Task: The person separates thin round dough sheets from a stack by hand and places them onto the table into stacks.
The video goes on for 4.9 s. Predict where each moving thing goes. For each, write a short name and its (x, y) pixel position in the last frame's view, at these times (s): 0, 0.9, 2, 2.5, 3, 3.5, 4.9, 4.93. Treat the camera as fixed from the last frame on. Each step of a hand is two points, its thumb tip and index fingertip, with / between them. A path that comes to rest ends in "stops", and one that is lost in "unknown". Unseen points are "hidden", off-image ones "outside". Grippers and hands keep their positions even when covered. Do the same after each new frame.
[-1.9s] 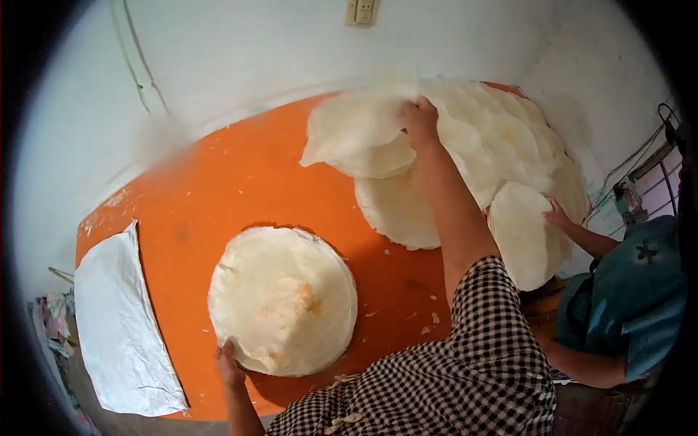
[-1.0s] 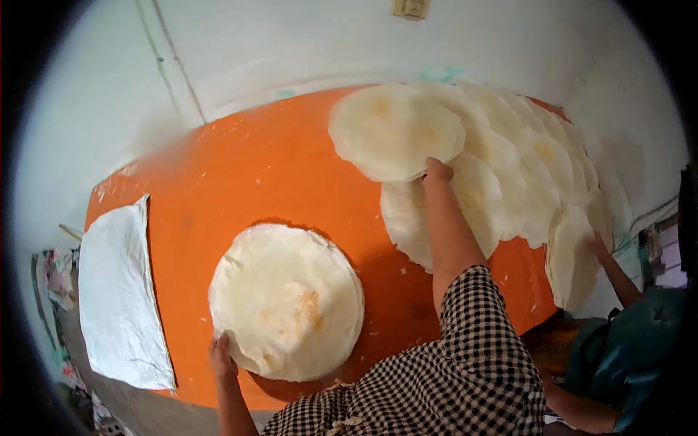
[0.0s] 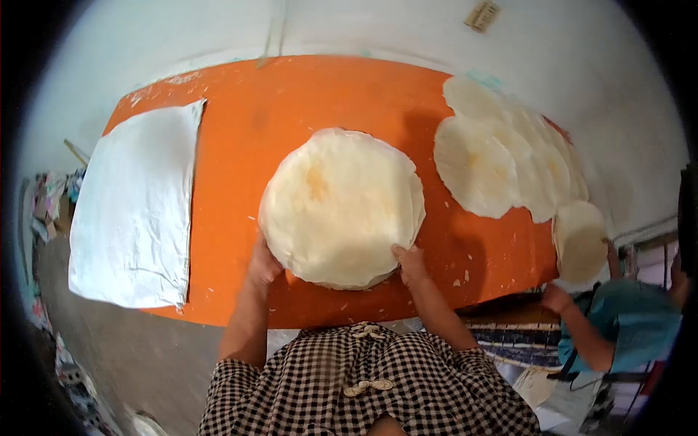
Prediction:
stack of round dough sheets: (342, 214) (365, 214) (352, 217) (356, 213) (379, 216) (434, 162) (381, 193) (382, 193)
thin round dough sheet: (340, 207) (359, 215) hidden hidden hidden hidden hidden hidden
thin round dough sheet: (477, 166) (478, 167) (352, 211) (356, 210) hidden hidden hidden hidden
left hand: (263, 227)/(283, 222) (316, 245)/(321, 245) (303, 237)/(310, 234) (316, 232)/(317, 228) (348, 205)/(341, 197) (387, 192)/(377, 189) (326, 221)/(338, 220) (326, 221)/(339, 218)
right hand: (392, 245)/(393, 239) (502, 202)/(501, 203) (389, 245)/(387, 241) (408, 250)/(407, 251) (441, 214)/(421, 205) (478, 174)/(472, 171) (374, 239)/(373, 230) (374, 240)/(373, 231)

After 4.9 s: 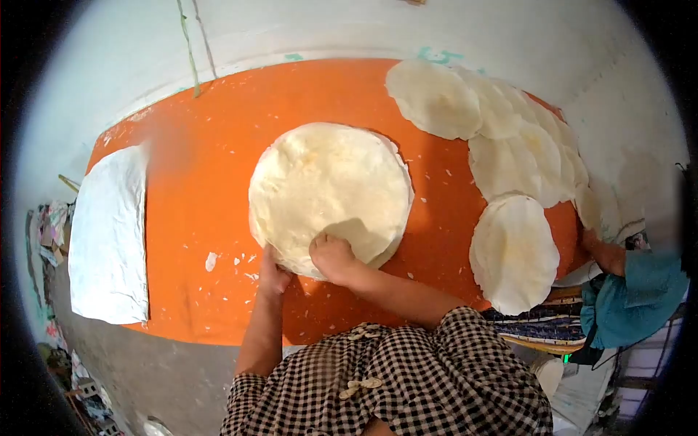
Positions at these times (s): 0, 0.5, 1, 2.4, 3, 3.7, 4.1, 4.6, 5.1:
thin round dough sheet: (433, 99) (433, 99) (440, 98) (339, 202) (337, 201) (339, 200) (334, 206) hidden hidden
thin round dough sheet: (504, 169) (504, 169) (504, 169) (504, 169) (510, 168) (514, 168) (345, 94) (326, 204) (336, 204)
left hand: (268, 240)/(286, 234) (299, 245)/(300, 243) (296, 246)/(293, 242) (277, 241)/(295, 232) (287, 247)/(292, 243) (294, 244)/(296, 239) (289, 243)/(297, 240) (281, 244)/(292, 234) (267, 247)/(296, 234)
right hand: (323, 257)/(322, 247) (422, 143)/(432, 129) (432, 127)/(430, 112) (336, 268)/(328, 253) (474, 164)/(488, 157) (519, 132)/(519, 130) (419, 162)/(412, 153) (368, 234)/(363, 231) (402, 250)/(394, 240)

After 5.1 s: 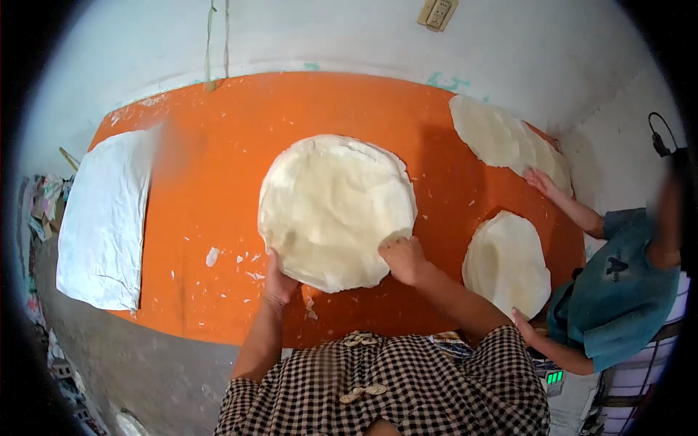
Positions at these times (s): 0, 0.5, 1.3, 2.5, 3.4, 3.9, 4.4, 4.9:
stack of round dough sheets: (337, 214) (336, 210) (338, 200) (349, 231) (320, 184) (350, 240) (357, 233) (491, 211)
thin round dough sheet: (337, 214) (338, 200) (341, 183) hidden hidden hidden hidden hidden
left hand: (267, 247)/(295, 238) (289, 240)/(297, 240) (296, 240)/(297, 243) (302, 256)/(301, 249) (298, 251)/(330, 254) (291, 253)/(300, 248) (285, 246)/(288, 239) (424, 185)/(426, 184)
right hand: (394, 262)/(388, 252) (352, 161)/(356, 147) (350, 204)/(349, 175) (346, 309)/(359, 259) (356, 144)/(345, 135) (415, 239)/(413, 238) (410, 220)/(405, 210) (570, 234)/(569, 224)

